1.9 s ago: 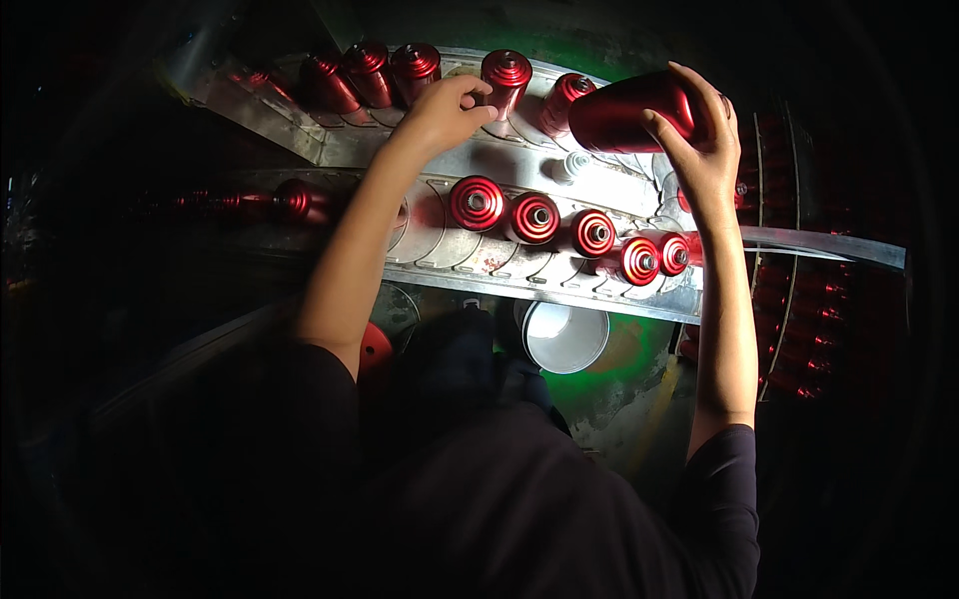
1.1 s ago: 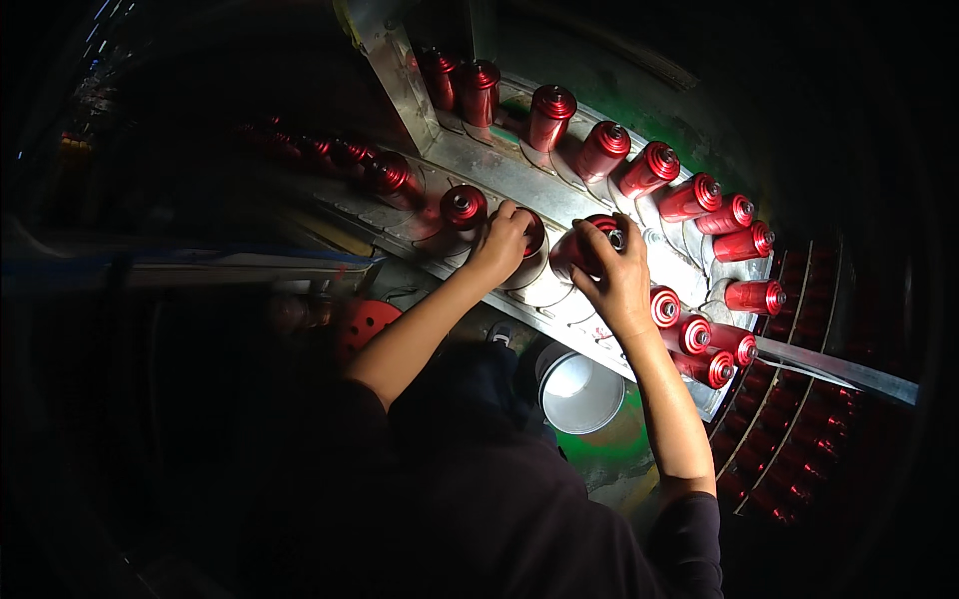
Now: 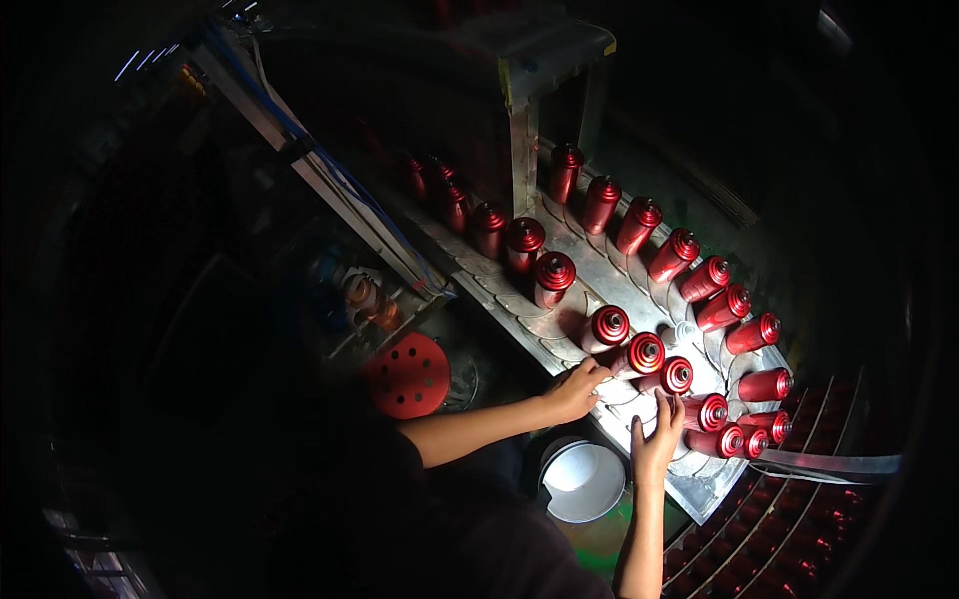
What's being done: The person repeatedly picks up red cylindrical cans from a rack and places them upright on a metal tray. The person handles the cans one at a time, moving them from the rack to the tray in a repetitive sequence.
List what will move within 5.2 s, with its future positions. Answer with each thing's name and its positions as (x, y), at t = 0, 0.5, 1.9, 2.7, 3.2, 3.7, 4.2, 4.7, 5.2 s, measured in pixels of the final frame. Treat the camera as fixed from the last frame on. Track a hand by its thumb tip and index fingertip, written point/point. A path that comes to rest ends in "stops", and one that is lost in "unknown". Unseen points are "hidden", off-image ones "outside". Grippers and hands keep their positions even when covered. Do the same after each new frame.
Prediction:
red cylindrical can: hidden hidden (343, 577) (368, 582) (417, 577) (535, 552) (576, 509) (564, 440) (606, 318)
red cylindrical can: hidden hidden (315, 540) (328, 540) (438, 580) (621, 569) (679, 546) (648, 502) (650, 364)
left hand: (595, 399)/(607, 375) (516, 511)/(516, 495) (365, 568)/(342, 573) (376, 580)/(360, 580) (413, 584)/(400, 564) (537, 544)/(560, 534) (565, 499)/(605, 510) (539, 416)/(541, 392) (607, 347)/(626, 317)
right hand: (636, 424)/(660, 393) (571, 512)/(583, 488) (354, 545)/(327, 552) (344, 547)/(330, 545) (457, 580)/(460, 554) (637, 566)/(600, 556) (676, 550)/(647, 546) (691, 516)/(685, 487) (626, 374)/(648, 349)

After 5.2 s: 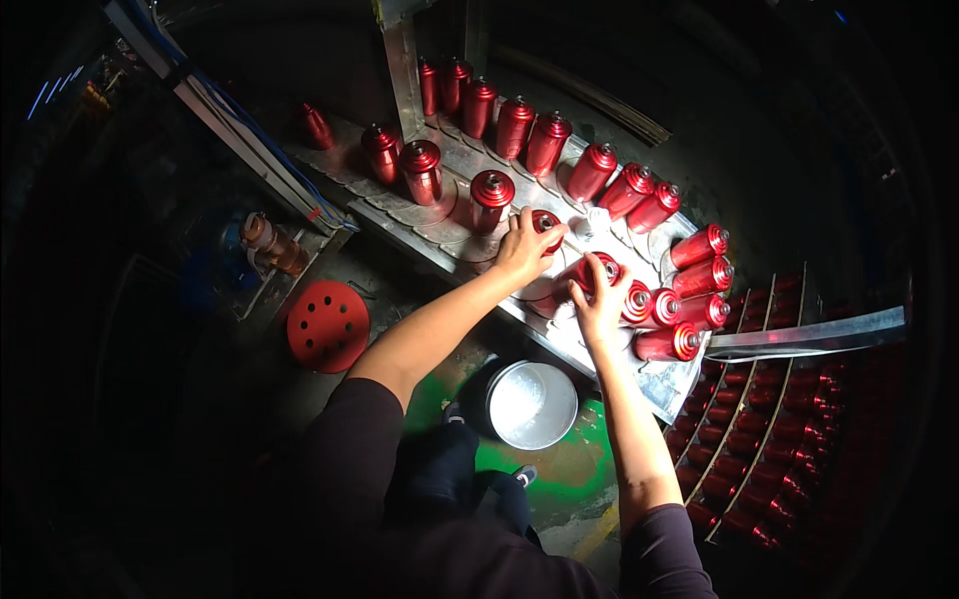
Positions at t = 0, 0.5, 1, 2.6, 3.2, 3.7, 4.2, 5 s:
red cylindrical can: (539, 232) (569, 261) (639, 319) hidden hidden hidden hidden hidden
red cylindrical can: (595, 274) (614, 292) (676, 342) hidden hidden hidden hidden hidden
red cylindrical can: hidden hidden hidden hidden hidden outside (356, 586) outside
left hand: (546, 259)/(562, 225) (563, 312)/(578, 269) (498, 475)/(489, 451) (489, 542)/(479, 529) (512, 557)/(500, 555) (460, 591)/outside (446, 592)/outside (446, 595)/(428, 586)
right hand: (572, 285)/(591, 254) (600, 325)/(622, 286) (616, 491)/(637, 468) (564, 555)/(570, 533) (559, 543)/(539, 538) (427, 592)/outside (373, 579)/(360, 587) (435, 597)/(416, 578)

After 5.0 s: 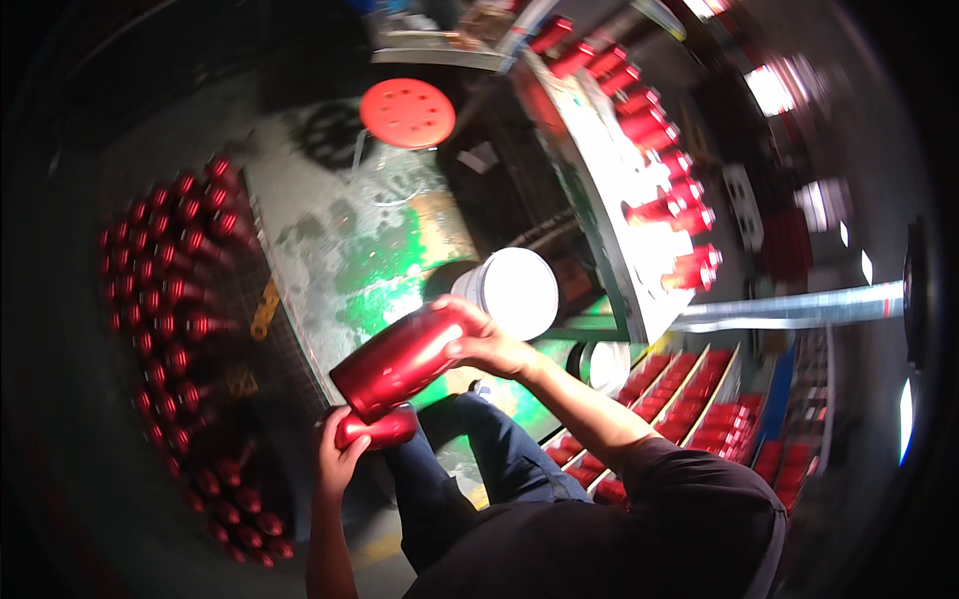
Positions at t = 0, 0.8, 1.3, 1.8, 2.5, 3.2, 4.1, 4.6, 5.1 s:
red cylindrical can: (378, 430) (589, 265) (655, 194) (682, 227) (684, 262) (705, 311) hidden hidden hidden
red cylindrical can: (402, 361) (693, 269) (694, 253) (676, 257) (684, 278) (684, 278) hidden hidden hidden
red cylindrical can: hidden hidden hidden hidden hidden (697, 480) (673, 477) (664, 468) (624, 392)
red cylindrical can: hidden hidden hidden hidden hidden (683, 497) (670, 499) (703, 504) (709, 447)
left hand: (365, 440)/(346, 412) (568, 249)/(586, 261) (631, 174)/(620, 158) (668, 244)/(682, 234) (663, 279)/(690, 270) (632, 410)/(651, 406) (656, 477)/(673, 484) (658, 478)/(675, 478) (666, 365)/(658, 358)
right hand: (447, 355)/(428, 310) (679, 274)/(664, 256) (706, 264)/(705, 251) (672, 261)/(685, 241) (670, 338)/(691, 322) (636, 472)/(659, 477) (645, 479)/(662, 484) (667, 498)/(676, 503) (703, 456)/(693, 437)

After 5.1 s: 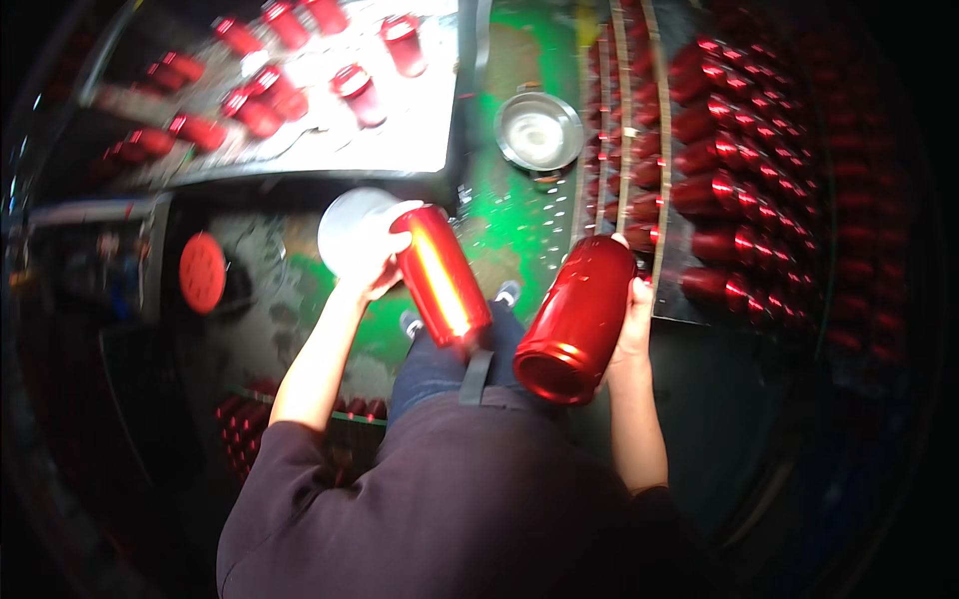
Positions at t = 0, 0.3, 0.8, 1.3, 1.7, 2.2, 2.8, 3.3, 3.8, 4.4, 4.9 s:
red cylindrical can: (441, 277) (344, 282) (295, 274) (230, 226) (220, 130) (285, 92) (320, 113) (320, 113) (320, 113) hidden hidden
red cylindrical can: (577, 317) (376, 314) (285, 282) (193, 188) (222, 114) (237, 97) (247, 30) (247, 30) (247, 30) hidden hidden
left hand: (407, 238)/(420, 210) (316, 277)/(334, 266) (252, 280)/(266, 260) (173, 239)/(156, 223) (192, 141)/(166, 125) (241, 115)/(231, 86) (278, 298)/(275, 277) (308, 286)/(307, 270) (391, 331)/(378, 314) (363, 405)/(352, 405) (395, 427)/(392, 436)
right hand: (635, 278)/(603, 239) (427, 254)/(375, 260) (335, 239)/(297, 251) (256, 134)/(261, 92) (270, 109)/(267, 79) (317, 99)/(294, 56) (380, 319)/(401, 298) (373, 299)/(382, 274) (482, 290)/(480, 266) (340, 396)/(323, 387) (324, 447)/(314, 462)

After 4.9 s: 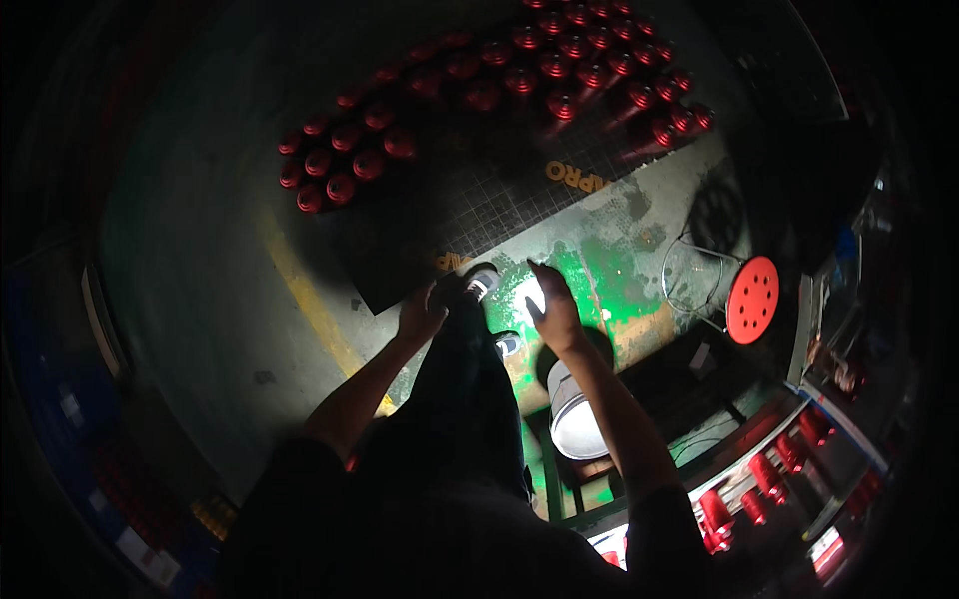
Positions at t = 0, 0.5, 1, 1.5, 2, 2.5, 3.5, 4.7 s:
red cylindrical can: (399, 144) (393, 133) (432, 144) (629, 368) (663, 492) (656, 516) (680, 568) (712, 575)
red cylindrical can: (562, 105) (545, 101) (556, 128) (666, 413) (647, 555) (615, 573) (601, 563) hidden
left hand: (442, 309)/(435, 282) (418, 156)/(399, 128) (427, 172)/(420, 147) (574, 309)/(590, 296) (648, 449)/(634, 456) (669, 455)/(665, 460) (682, 515)/(696, 498) (706, 523)/(719, 522)
right hand: (525, 298)/(531, 261) (538, 125)/(539, 94) (551, 142)/(563, 122) (668, 439)/(674, 405) (642, 544)/(669, 523) (604, 565)/(617, 573) (563, 569)/(575, 576) (532, 538)/(539, 544)

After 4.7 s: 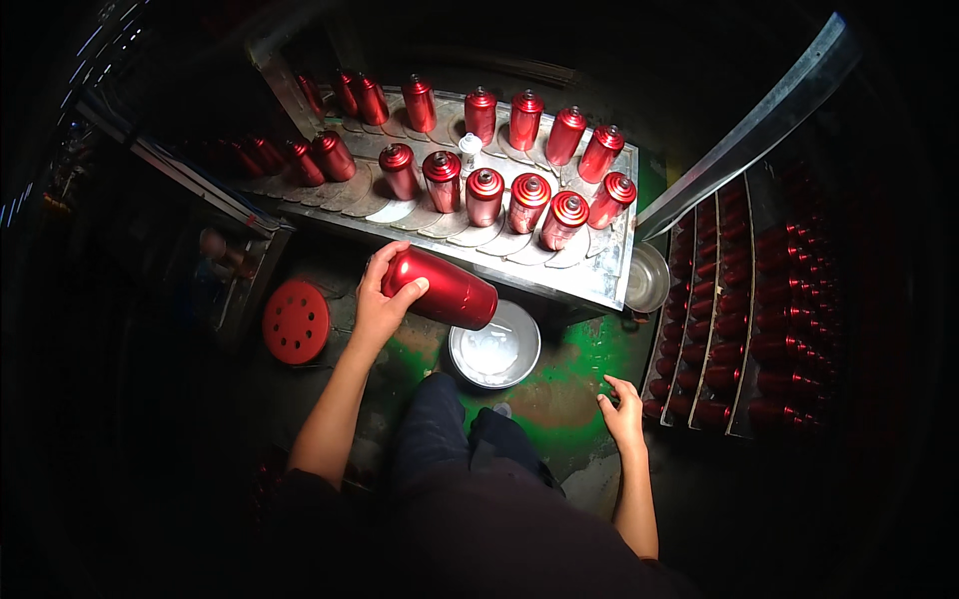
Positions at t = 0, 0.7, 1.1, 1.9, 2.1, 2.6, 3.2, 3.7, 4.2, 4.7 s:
red cylindrical can: (441, 288) (363, 82) (361, 75) (414, 53) (425, 54) (441, 56) (433, 100) (437, 85) hidden hidden
red cylindrical can: hidden hidden hidden (546, 102) (546, 102) (481, 97) (456, 93) (464, 90) hidden hidden
left hand: (422, 282)/(404, 243) (362, 78)/(361, 49) (370, 74)/(376, 37) (414, 54)/(421, 12) (428, 55)/(435, 14) (448, 61)/(457, 28) (439, 112)/(438, 84) (433, 98)/(437, 63) (500, 304)/(500, 304) (590, 464)/(606, 461)
right hand: (601, 398)/(607, 376) (522, 332)/(531, 313) (518, 343)/(529, 323) (530, 162)/(535, 134) (510, 123)/(520, 93) (489, 90)/(490, 88) (463, 93)/(461, 86) (454, 184)/(445, 156) (507, 435)/(520, 417) (585, 522)/(601, 509)

